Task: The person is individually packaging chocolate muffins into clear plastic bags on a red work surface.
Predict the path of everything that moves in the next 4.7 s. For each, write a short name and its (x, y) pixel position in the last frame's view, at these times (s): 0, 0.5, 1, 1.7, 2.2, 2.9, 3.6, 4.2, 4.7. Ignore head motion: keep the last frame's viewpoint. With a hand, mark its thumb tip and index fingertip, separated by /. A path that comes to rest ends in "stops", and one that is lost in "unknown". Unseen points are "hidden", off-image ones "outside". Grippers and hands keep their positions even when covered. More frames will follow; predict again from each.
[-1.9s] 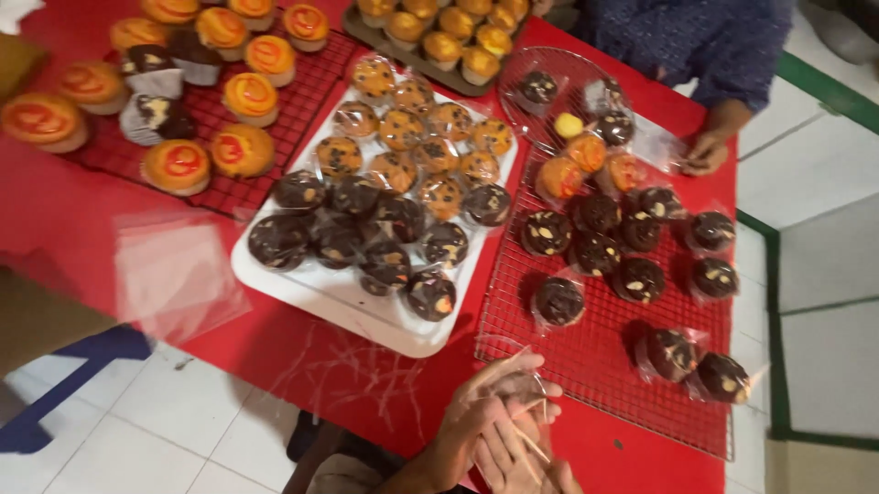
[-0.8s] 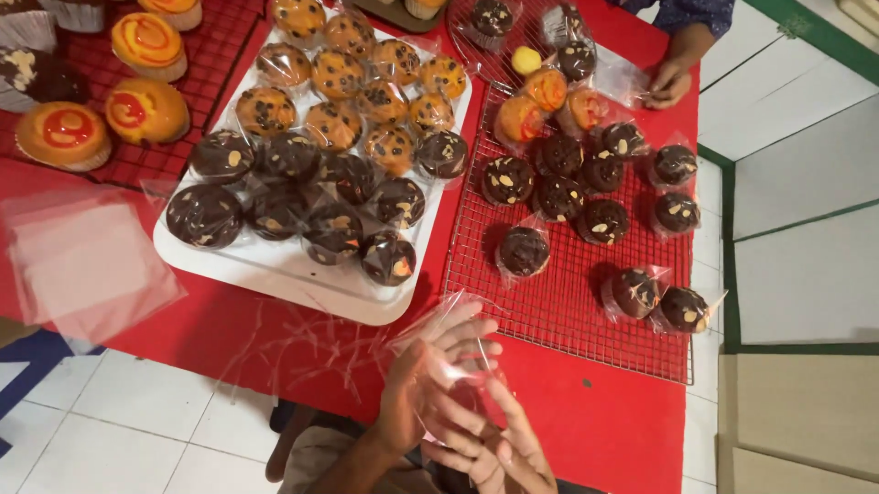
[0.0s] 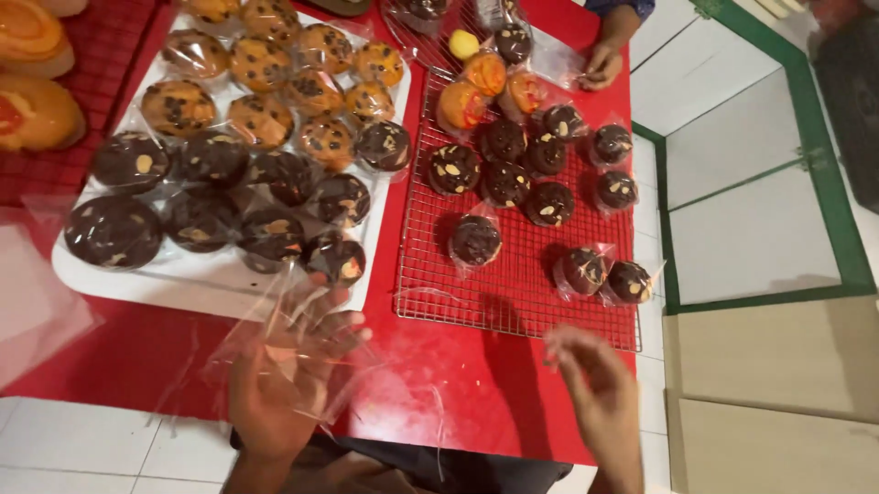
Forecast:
chocolate muffin with almond flakes: (548, 203) (548, 203) (620, 204) (458, 396) (477, 385) (531, 374) (537, 377) (546, 378) (546, 379)
clear plastic bag: (295, 350) (287, 347) (333, 321) (423, 312) (455, 320) (550, 313) (568, 312) (577, 307) (527, 297)
left hand: (259, 339)/(309, 278) (252, 340)/(314, 279) (278, 300)/(355, 250) (384, 301)/(445, 249) (425, 327)/(455, 246) (510, 402)/(479, 374) (476, 369)/(491, 377) (519, 365)/(487, 365) (534, 410)/(501, 353)
right hand: (560, 353)/(555, 332) (541, 232)/(570, 174) (588, 225)/(629, 181) (452, 434)/(484, 350) (476, 423)/(509, 335) (513, 410)/(575, 340) (515, 405)/(585, 352) (522, 407)/(607, 355) (524, 416)/(605, 333)

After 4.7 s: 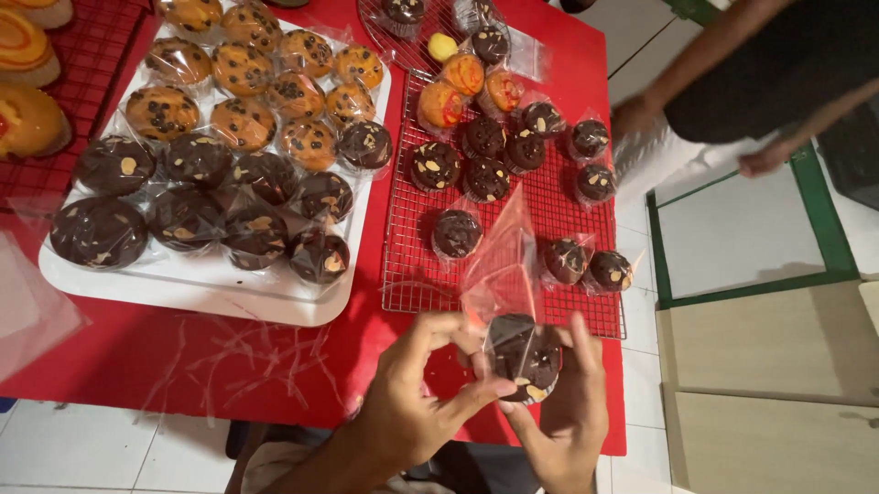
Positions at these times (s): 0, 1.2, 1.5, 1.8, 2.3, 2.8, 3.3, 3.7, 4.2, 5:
chocolate muffin with almond flakes: (522, 358) (514, 385) (518, 381) (509, 374) (514, 366) (533, 364) (515, 377) (527, 368) (538, 365) (510, 366)
clear plastic bag: (503, 281) (506, 269) (532, 281) (547, 292) (546, 297) (565, 333) (553, 344) (523, 319) (524, 305) (488, 283)
left hand: (511, 386)/(477, 335) (479, 347)/(475, 347) (499, 357)/(487, 357) (518, 366)/(488, 360) (511, 370)/(482, 355) (477, 390)/(490, 336) (488, 403)/(548, 269) (557, 396)/(543, 306) (552, 389)/(546, 298) (490, 319)/(521, 281)
right hand: (504, 397)/(579, 315) (507, 421)/(562, 345) (511, 419)/(546, 347) (497, 413)/(536, 341) (497, 402)/(551, 339) (514, 396)/(572, 353) (502, 406)/(557, 366) (525, 387)/(566, 363) (518, 376)/(578, 370) (495, 403)/(554, 345)

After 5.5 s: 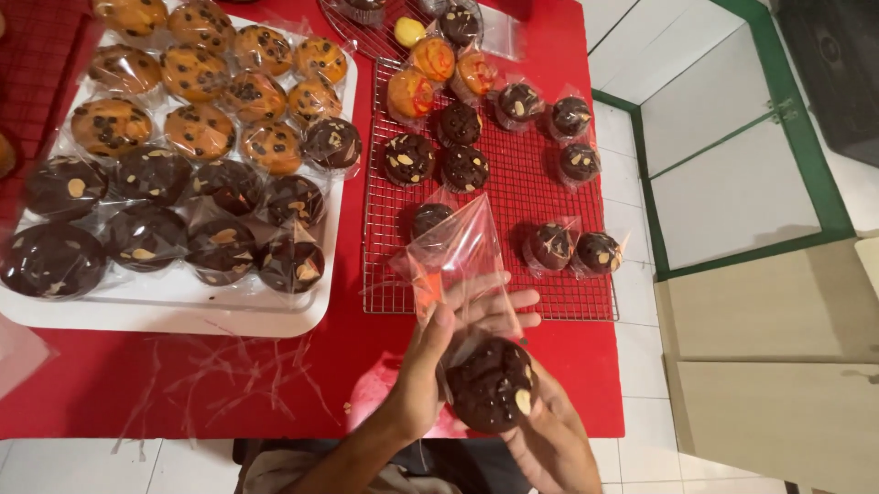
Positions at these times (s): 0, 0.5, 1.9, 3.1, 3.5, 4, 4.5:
chocolate muffin with almond flakes: (490, 383) (495, 381) (496, 380) (520, 353) (516, 347) (517, 348) (507, 360)
clear plastic bag: (464, 281) (489, 290) (490, 289) (534, 319) (524, 309) (514, 301) (519, 317)
left hand: (445, 309)/(506, 279) (461, 322)/(524, 305) (460, 326)/(538, 289) (540, 388)/(539, 306) (534, 383)/(535, 309) (539, 403)/(524, 313) (538, 384)/(529, 299)
right hand: (522, 402)/(494, 343) (538, 365)/(493, 355) (520, 421)/(511, 341) (526, 398)/(562, 351) (507, 402)/(559, 346) (513, 391)/(561, 352) (497, 378)/(551, 365)

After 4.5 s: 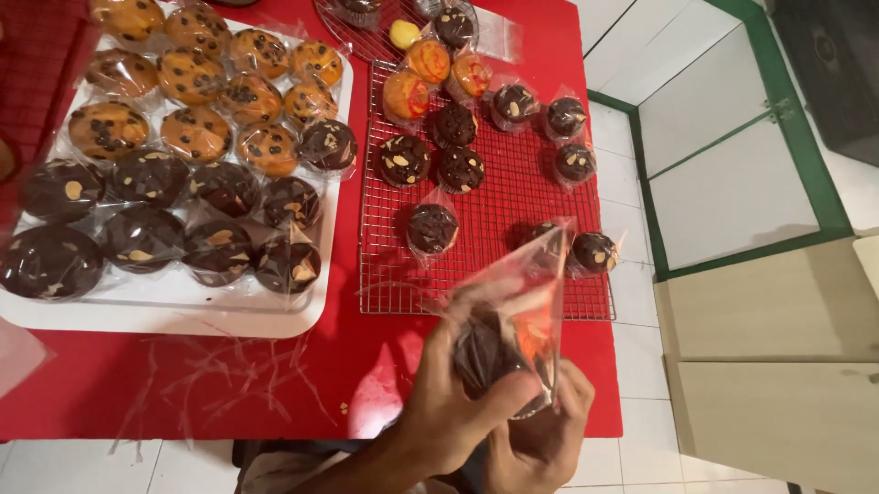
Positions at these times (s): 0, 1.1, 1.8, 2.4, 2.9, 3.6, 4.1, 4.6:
chocolate muffin with almond flakes: (500, 361) (483, 354) (488, 353) (495, 357) (495, 349) (488, 342) (488, 330) (496, 331)
clear plastic bag: (511, 318) (486, 329) (489, 336) (503, 344) (499, 342) stops
left hand: (528, 385)/(521, 300) (528, 395)/(492, 293) (529, 396)/(502, 307) (528, 412)/(505, 312) (513, 423)/(488, 289) (517, 388)/(502, 310) (501, 372)/(492, 282) (480, 393)/(449, 323)
right hand: (491, 379)/(545, 365) (510, 409)/(503, 384) (507, 394)/(498, 387) (511, 391)/(490, 360) (514, 391)/(490, 374) (513, 389)/(497, 355) (541, 380)/(521, 318) (512, 368)/(490, 342)

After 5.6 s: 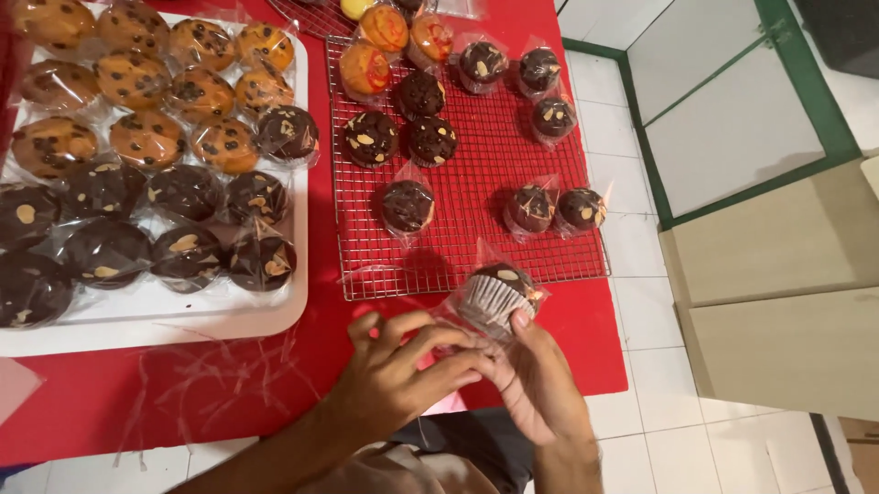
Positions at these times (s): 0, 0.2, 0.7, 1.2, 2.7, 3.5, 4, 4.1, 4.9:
chocolate muffin with almond flakes: (496, 299) (505, 300) (531, 295) (524, 303) (552, 313) (542, 318) (523, 320) (511, 323) (494, 347)
clear plastic bag: (489, 309) (496, 309) (521, 303) (517, 312) (542, 323) (535, 329) (521, 328) (509, 328) (494, 356)
left hand: (486, 374)/(479, 356) (469, 368)/(474, 363) (482, 383)/(478, 361) (490, 376)/(500, 368) (490, 391)/(493, 381) (340, 366)/(343, 354) (383, 388)/(378, 358) (459, 422)/(463, 375) (477, 441)/(480, 415)
right hand: (515, 315)/(480, 306) (526, 307)/(470, 295) (557, 301)/(511, 281) (548, 311)/(493, 294) (574, 326)/(528, 298) (558, 350)/(518, 312) (549, 347)/(495, 313) (542, 352)/(488, 330) (513, 398)/(484, 366)

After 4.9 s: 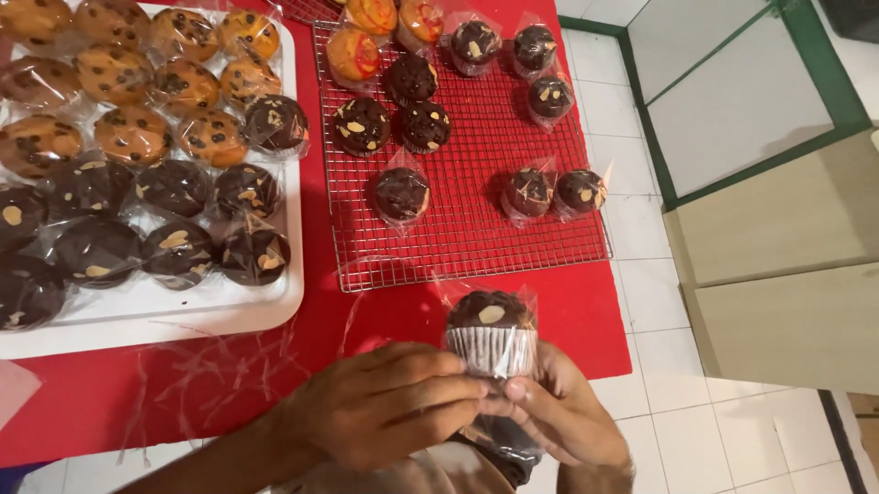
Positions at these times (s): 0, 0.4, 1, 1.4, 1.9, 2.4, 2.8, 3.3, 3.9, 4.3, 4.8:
chocolate muffin with almond flakes: (490, 333) (486, 348) (472, 328) (453, 287) (428, 273) (417, 269) (416, 269) (416, 269) (411, 271) (411, 275) (421, 282)
clear plastic bag: (490, 343) (485, 354) (469, 337) (451, 296) (428, 282) (419, 280) (418, 280) (418, 281) (413, 277) (412, 277) (423, 282)
left hand: (474, 429)/(476, 403) (456, 407)/(454, 394) (440, 379)/(436, 357) (417, 354)/(429, 339) (409, 328)/(423, 313) (400, 325)/(414, 308) (400, 322)/(410, 307) (398, 319)/(411, 310) (388, 295)/(386, 285) (382, 285)/(377, 280) (423, 312)/(397, 283)
right hand: (511, 385)/(482, 353) (501, 399)/(476, 369) (483, 372)/(462, 349) (463, 325)/(446, 302) (436, 302)/(424, 286) (453, 307)/(455, 278) (426, 328)/(436, 307) (450, 313)/(450, 316) (448, 295)/(454, 298) (436, 298)/(426, 278) (436, 320)/(450, 280)

